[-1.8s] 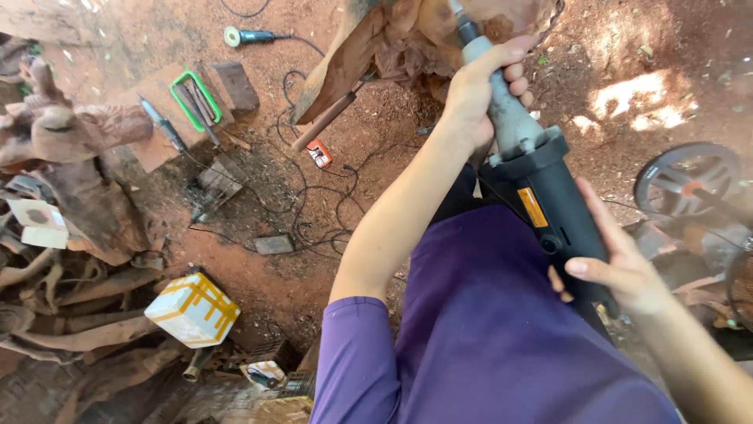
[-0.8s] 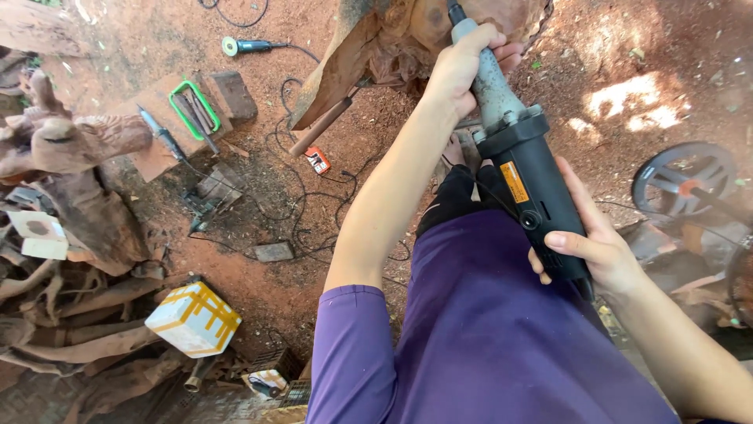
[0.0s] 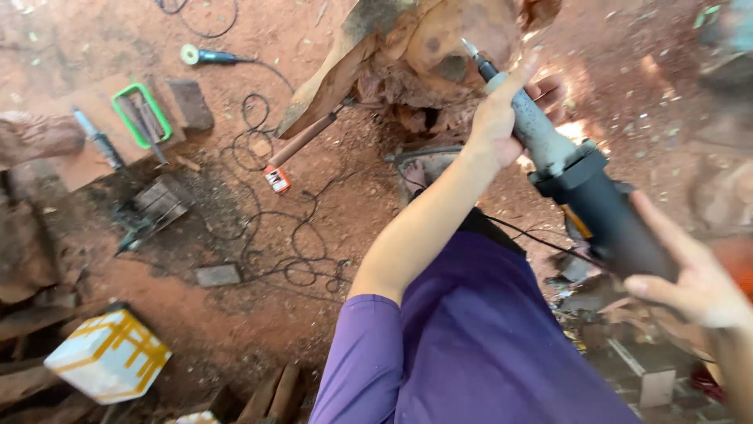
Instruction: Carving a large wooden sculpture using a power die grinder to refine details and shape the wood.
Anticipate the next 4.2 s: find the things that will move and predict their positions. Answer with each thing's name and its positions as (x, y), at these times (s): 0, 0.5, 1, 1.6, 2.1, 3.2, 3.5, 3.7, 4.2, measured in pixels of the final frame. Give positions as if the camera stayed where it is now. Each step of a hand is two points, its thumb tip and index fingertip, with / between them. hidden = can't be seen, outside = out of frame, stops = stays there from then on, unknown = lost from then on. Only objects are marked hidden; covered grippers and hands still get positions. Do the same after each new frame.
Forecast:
large black and silver die grinder: (578, 186) (579, 132) (572, 123) (573, 124) (579, 121) stops
left hand: (537, 62)/(533, 92) (525, 25)/(512, 37) (519, 18)/(506, 28) (525, 19)/(511, 30) (530, 18)/(523, 23) (539, 21)/(532, 25) (538, 22)/(536, 26) stops
right hand: (627, 282)/(635, 199) (632, 231)/(634, 137) (625, 219)/(622, 122) (627, 218)/(628, 127) (632, 214)/(632, 126) (637, 210)/(636, 131) stops

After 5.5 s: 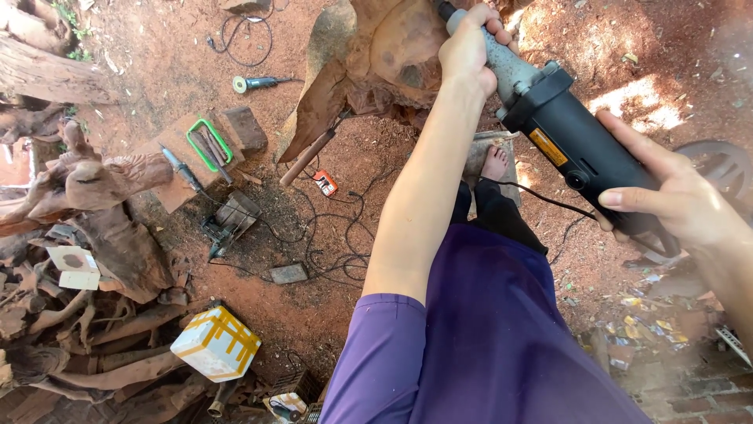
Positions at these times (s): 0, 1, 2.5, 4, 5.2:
large black and silver die grinder: (548, 112) (553, 111) (616, 134) (584, 88) (579, 100)
left hand: (499, 14)/(493, 27) (503, 13)/(497, 24) (570, 38)/(572, 28) (514, 0)/(513, 6) (524, 17)/(518, 21)
right hand: (603, 198)/(603, 112) (608, 198)/(607, 111) (646, 216)/(659, 135) (631, 177)/(621, 89) (616, 185)/(610, 109)

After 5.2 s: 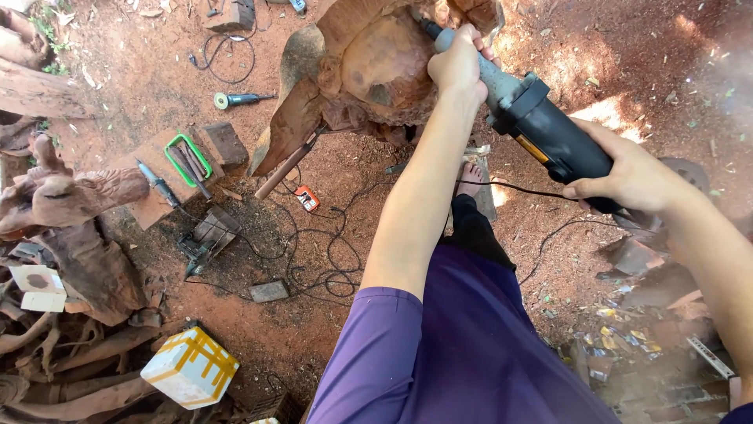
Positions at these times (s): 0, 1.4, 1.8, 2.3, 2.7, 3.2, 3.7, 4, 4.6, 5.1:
large black and silver die grinder: (531, 117) (492, 139) (489, 137) (487, 140) (485, 141) (483, 142) (484, 142) (485, 145) (448, 166) (434, 159)
left hand: (479, 42)/(474, 44) (480, 45)/(472, 55) (476, 42)/(469, 54) (472, 48)/(465, 61) (470, 49)/(463, 60) (465, 50)/(460, 62) (463, 50)/(458, 62) (462, 54)/(456, 64) (460, 72)/(456, 80) (444, 62)/(442, 70)
right hand: (566, 194)/(559, 125) (521, 223)/(534, 145) (515, 224)/(529, 141) (508, 229)/(525, 145) (505, 232)/(522, 146) (504, 232)/(522, 146) (505, 232)/(521, 146) (507, 238)/(524, 151) (461, 256)/(450, 221) (440, 246)/(431, 218)

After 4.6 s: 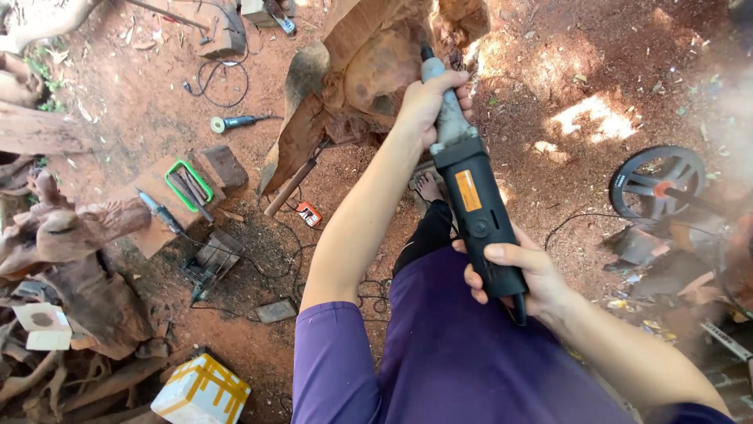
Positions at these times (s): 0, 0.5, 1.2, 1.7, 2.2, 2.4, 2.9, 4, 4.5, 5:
large black and silver die grinder: (465, 168) (450, 162) (449, 168) (454, 172) (460, 173) (464, 172) (470, 167) (539, 140) (545, 99) (545, 92)
left hand: (468, 77)/(464, 84) (451, 68)/(449, 76) (441, 77)/(443, 78) (437, 80)/(448, 71) (432, 83)/(449, 67) (429, 84)/(448, 66) (426, 85)/(445, 64) (490, 46)/(494, 63) (471, 33)/(464, 47) (471, 29)/(465, 43)
right hand: (488, 255)/(471, 222) (467, 247)/(452, 220) (464, 255)/(458, 211) (469, 256)/(468, 200) (479, 256)/(478, 197) (485, 254)/(483, 194) (498, 252)/(496, 184) (585, 216)/(574, 137) (599, 171)/(582, 93) (599, 167)/(579, 95)

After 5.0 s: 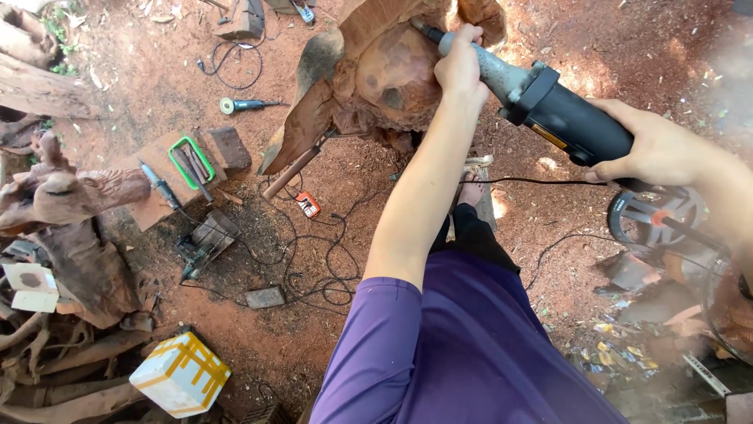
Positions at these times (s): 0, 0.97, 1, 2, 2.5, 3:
large black and silver die grinder: (542, 104) (538, 110) (538, 110) (540, 102) (540, 109) (530, 218)
left hand: (478, 35)/(471, 48) (485, 36)/(472, 47) (486, 38)/(473, 48) (482, 32)/(472, 39) (487, 35)/(475, 44) (557, 136)/(556, 130)
right hand: (586, 181)/(575, 110) (574, 190)/(570, 122) (573, 191)/(569, 123) (577, 183)/(575, 106) (572, 192)/(571, 113) (550, 252)/(545, 202)

